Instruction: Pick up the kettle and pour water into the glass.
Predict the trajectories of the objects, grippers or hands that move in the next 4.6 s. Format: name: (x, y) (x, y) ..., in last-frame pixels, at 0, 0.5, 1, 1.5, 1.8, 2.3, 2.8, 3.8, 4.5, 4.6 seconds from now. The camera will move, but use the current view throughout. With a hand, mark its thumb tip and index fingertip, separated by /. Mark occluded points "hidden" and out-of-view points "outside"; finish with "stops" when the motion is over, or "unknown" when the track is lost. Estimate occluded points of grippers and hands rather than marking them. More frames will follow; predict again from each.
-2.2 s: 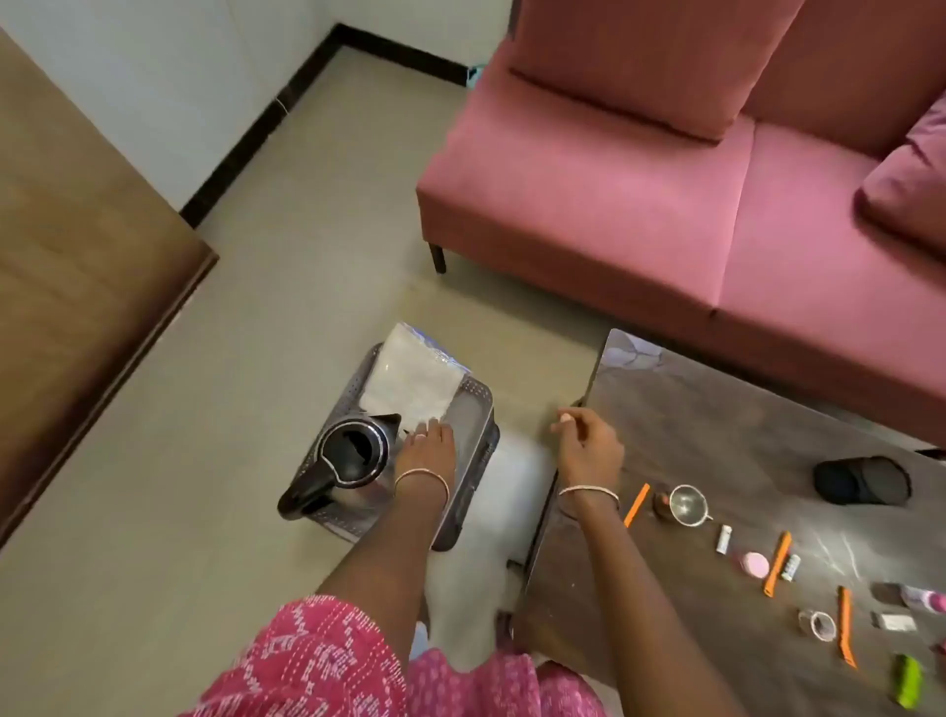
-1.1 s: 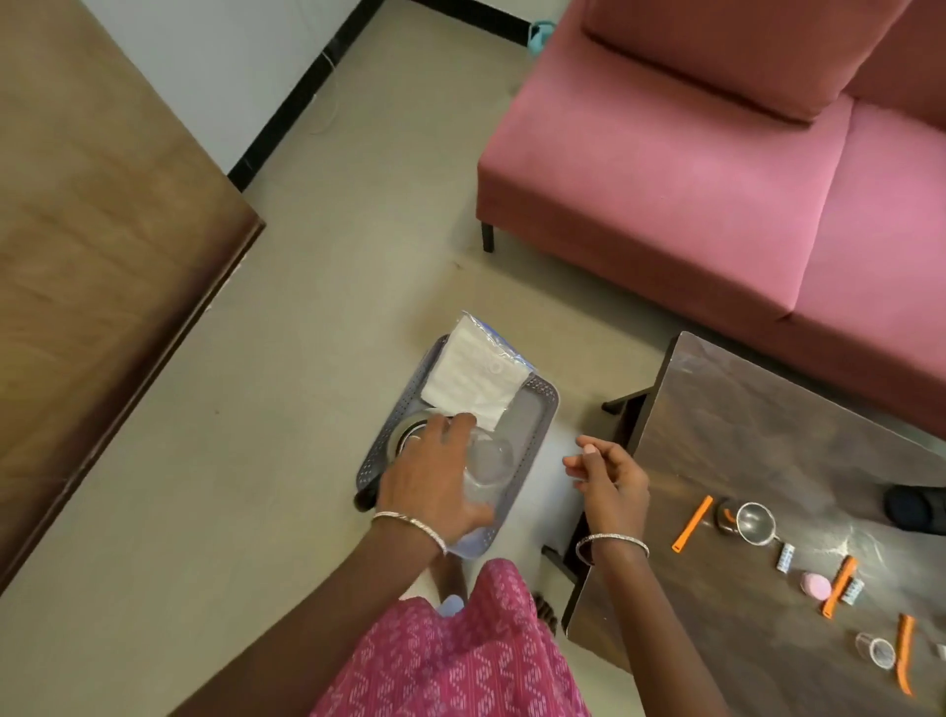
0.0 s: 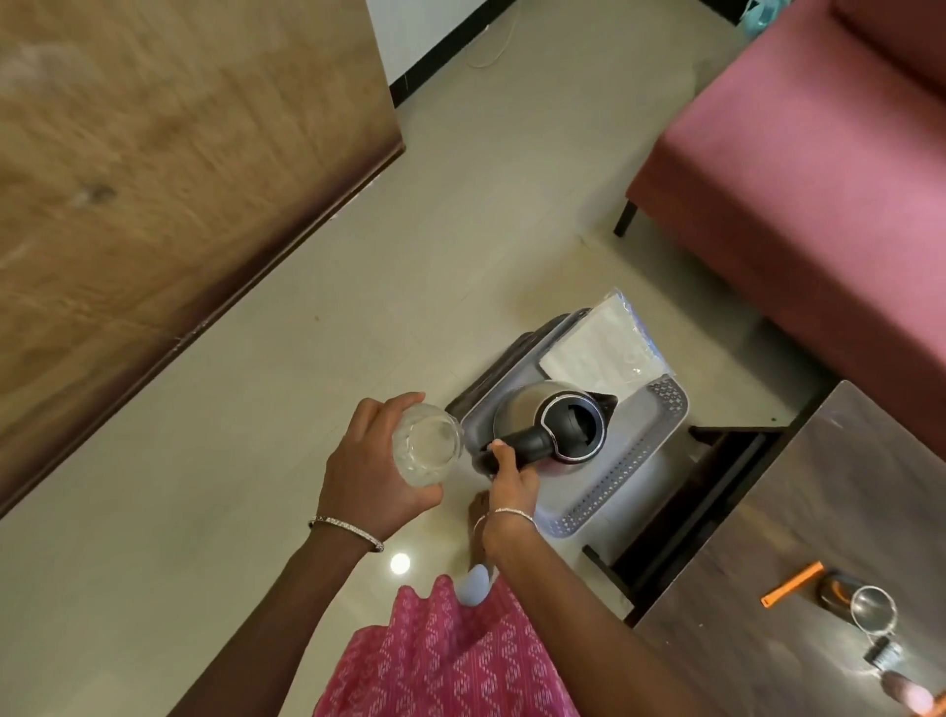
steel kettle with black handle: (553, 426) (590, 447) (781, 559) outside hidden hidden hidden hidden hidden hidden
clear drinking glass: (427, 444) (452, 458) (567, 483) (923, 704) outside outside outside outside outside outside
left hand: (434, 488)/(421, 399) (458, 508)/(454, 411) (587, 554)/(546, 420) outside/(925, 602) outside outside outside outside outside outside
right hand: (493, 441)/(494, 449) (589, 480)/(596, 489) (864, 634)/(845, 599) unknown

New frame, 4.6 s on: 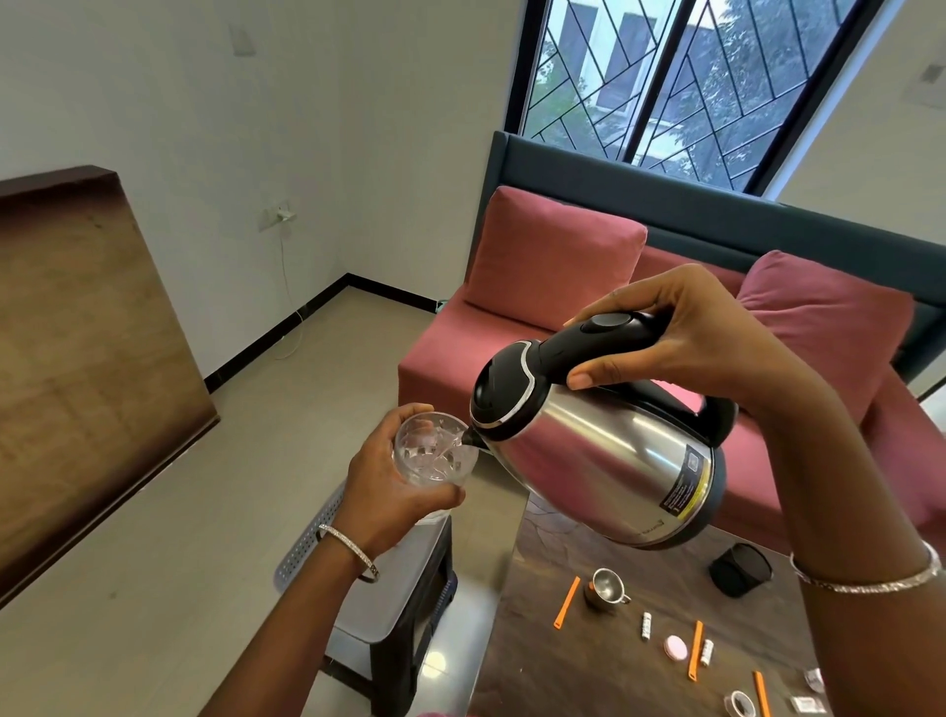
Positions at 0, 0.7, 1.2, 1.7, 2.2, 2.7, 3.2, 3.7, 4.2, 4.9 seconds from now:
steel kettle with black handle: (597, 444) (606, 443) (609, 447) (603, 448) (601, 442) (603, 441) (601, 442) (597, 442) (590, 438) (577, 436)
right hand: (580, 378)/(564, 329) (586, 378)/(573, 328) (587, 384)/(574, 333) (585, 383)/(565, 333) (581, 378)/(562, 331) (580, 378)/(563, 330) (580, 379)/(562, 331) (572, 379)/(556, 331) (564, 376)/(549, 329) (552, 374)/(540, 332)

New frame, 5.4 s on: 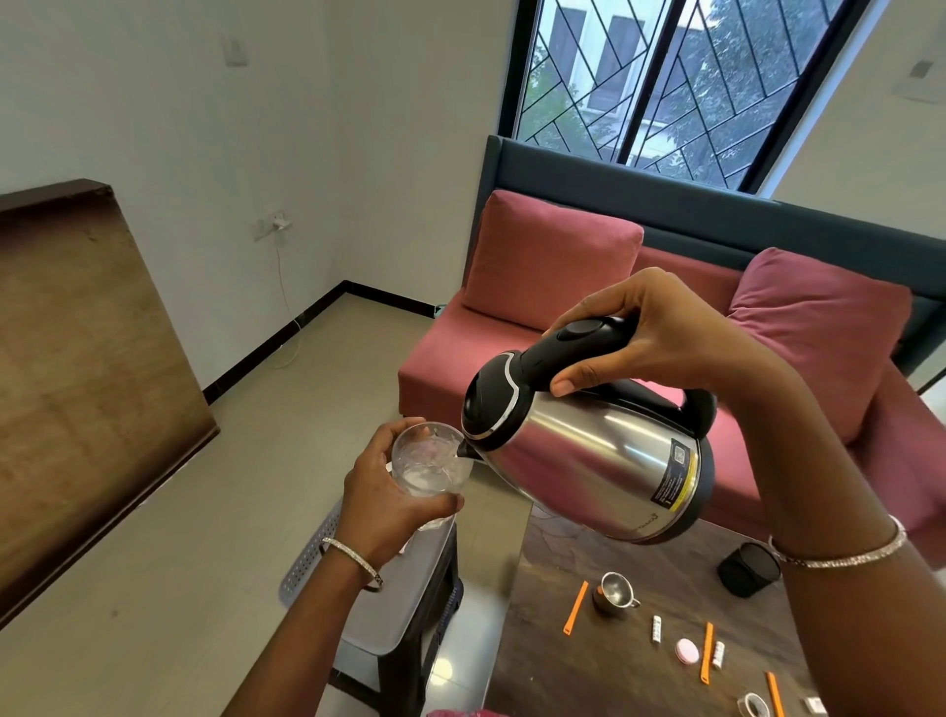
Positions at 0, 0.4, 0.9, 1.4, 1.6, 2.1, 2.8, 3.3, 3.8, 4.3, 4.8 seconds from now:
steel kettle with black handle: (588, 445) (588, 445) (589, 445) (590, 447) (590, 449) (596, 456) (617, 479) (639, 500) (531, 533) (405, 530) (371, 529)
clear drinking glass: (432, 463) (431, 464) (434, 463) (434, 465) (434, 465) (437, 474) (454, 499) (469, 521) (393, 551) (238, 529) (197, 499)
left hand: (464, 505)/(427, 426) (465, 504)/(426, 426) (467, 503)/(430, 426) (468, 506)/(429, 429) (468, 507)/(429, 430) (471, 515)/(433, 437) (489, 541)/(449, 461) (508, 565)/(464, 480) (437, 589)/(384, 510) (270, 568)/(237, 498) (223, 524)/(199, 478)
right hand: (560, 385)/(543, 338) (559, 386)/(543, 339) (562, 386)/(545, 341) (561, 388)/(544, 343) (564, 390)/(546, 344) (570, 400)/(554, 355) (605, 433)/(579, 379) (650, 460)/(618, 398) (553, 485)/(557, 446) (397, 481)/(440, 485) (362, 478)/(388, 485)

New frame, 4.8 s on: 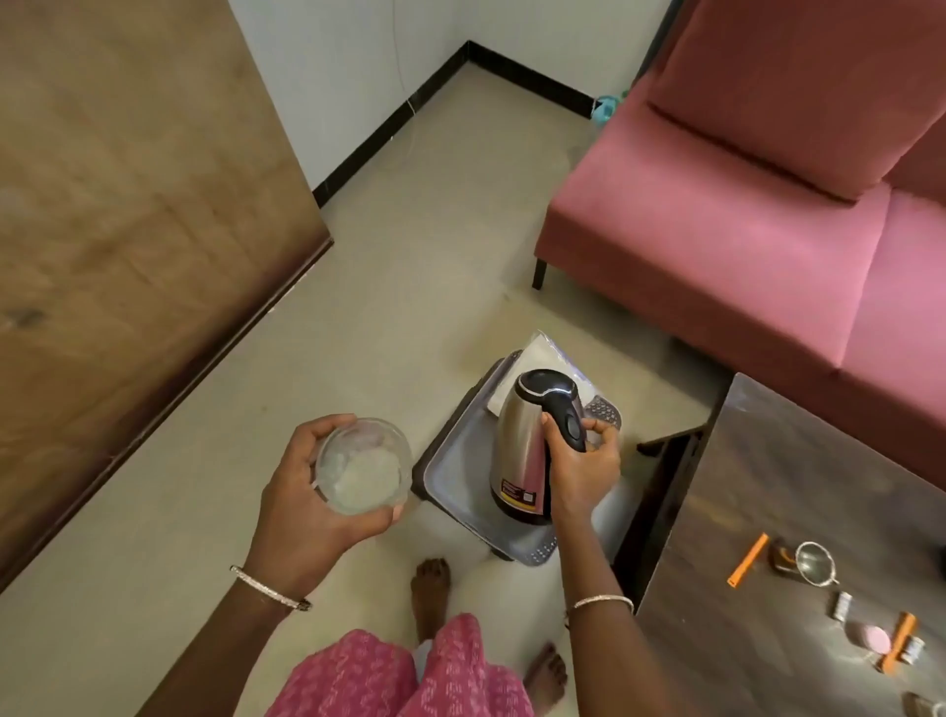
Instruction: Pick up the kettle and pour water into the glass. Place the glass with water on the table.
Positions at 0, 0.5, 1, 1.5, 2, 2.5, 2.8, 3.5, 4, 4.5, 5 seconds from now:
steel kettle with black handle: (534, 446) (528, 444) (508, 456) (500, 455) stops
clear drinking glass: (362, 467) (351, 441) (348, 455) (348, 473) (510, 578) outside outside outside outside outside outside
left hand: (404, 519)/(359, 424) (387, 487)/(348, 405) (387, 505)/(344, 416) (387, 525)/(344, 435) (554, 666)/(514, 527) outside outside outside outside outside outside
right hand: (549, 411)/(580, 424) (534, 431)/(554, 449) (468, 456)/(475, 477) (434, 460)/(446, 475) (580, 566)/(568, 583) outside outside outside outside outside outside

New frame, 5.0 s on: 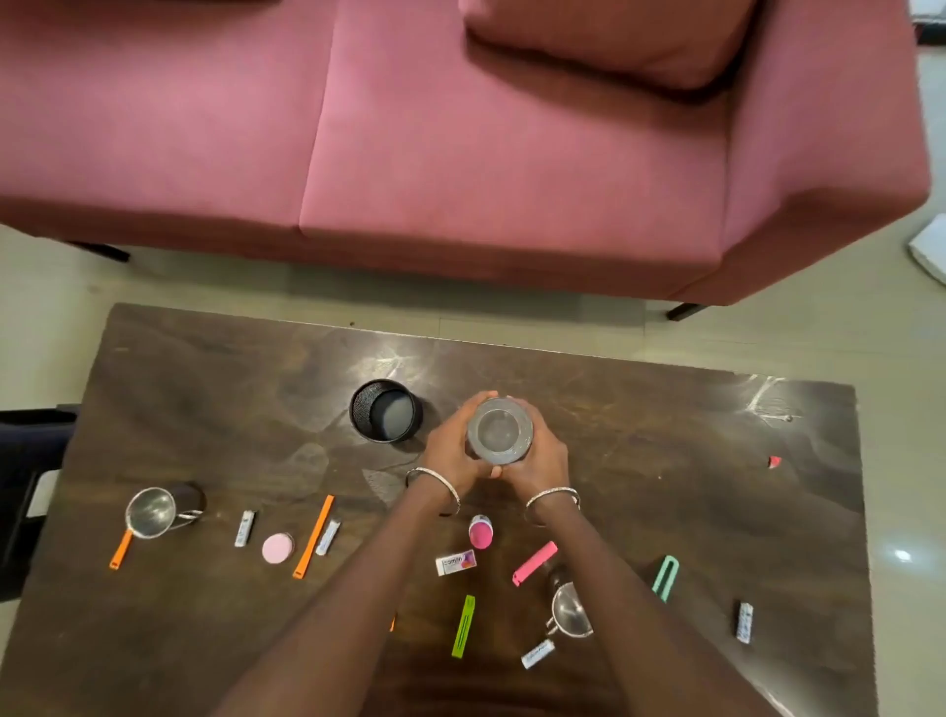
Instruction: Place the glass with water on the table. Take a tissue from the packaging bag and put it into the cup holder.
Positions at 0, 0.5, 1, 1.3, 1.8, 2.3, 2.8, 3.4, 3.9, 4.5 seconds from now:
left hand: (504, 480)/(495, 399) (505, 474)/(497, 401) (456, 494)/(449, 446) (362, 582)/(364, 545) outside outside outside outside outside outside
right hand: (476, 455)/(505, 404) (485, 455)/(509, 406) (530, 483)/(538, 449) (484, 552)/(475, 529) outside/(102, 715) outside outside outside outside outside

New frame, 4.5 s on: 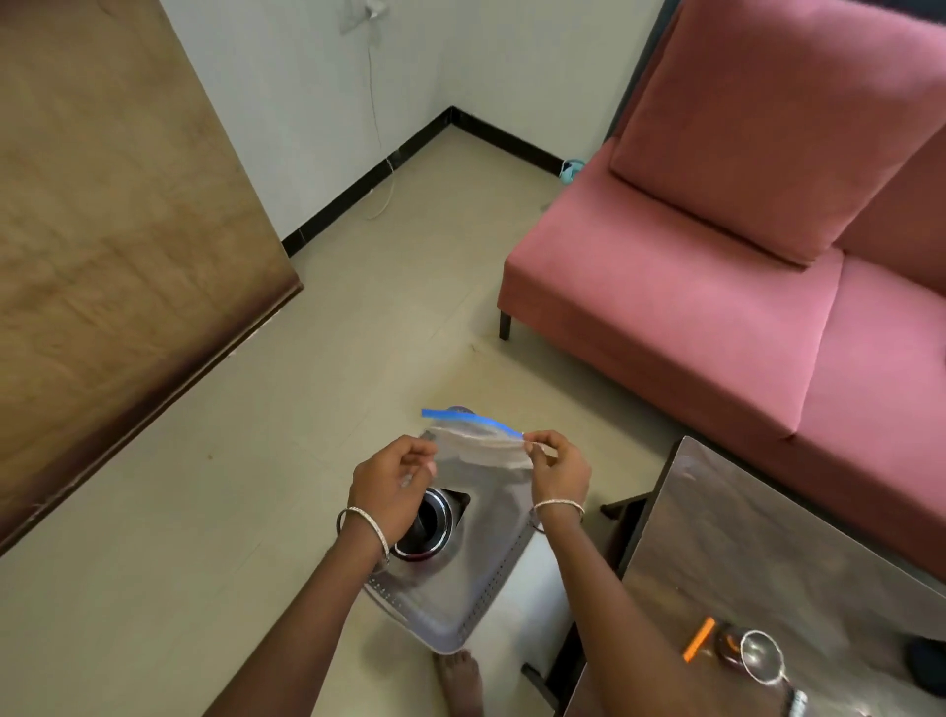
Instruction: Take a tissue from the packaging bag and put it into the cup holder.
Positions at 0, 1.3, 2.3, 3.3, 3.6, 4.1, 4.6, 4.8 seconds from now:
blue-zip plastic bag of tissues: (477, 444) outside hidden outside outside outside outside outside

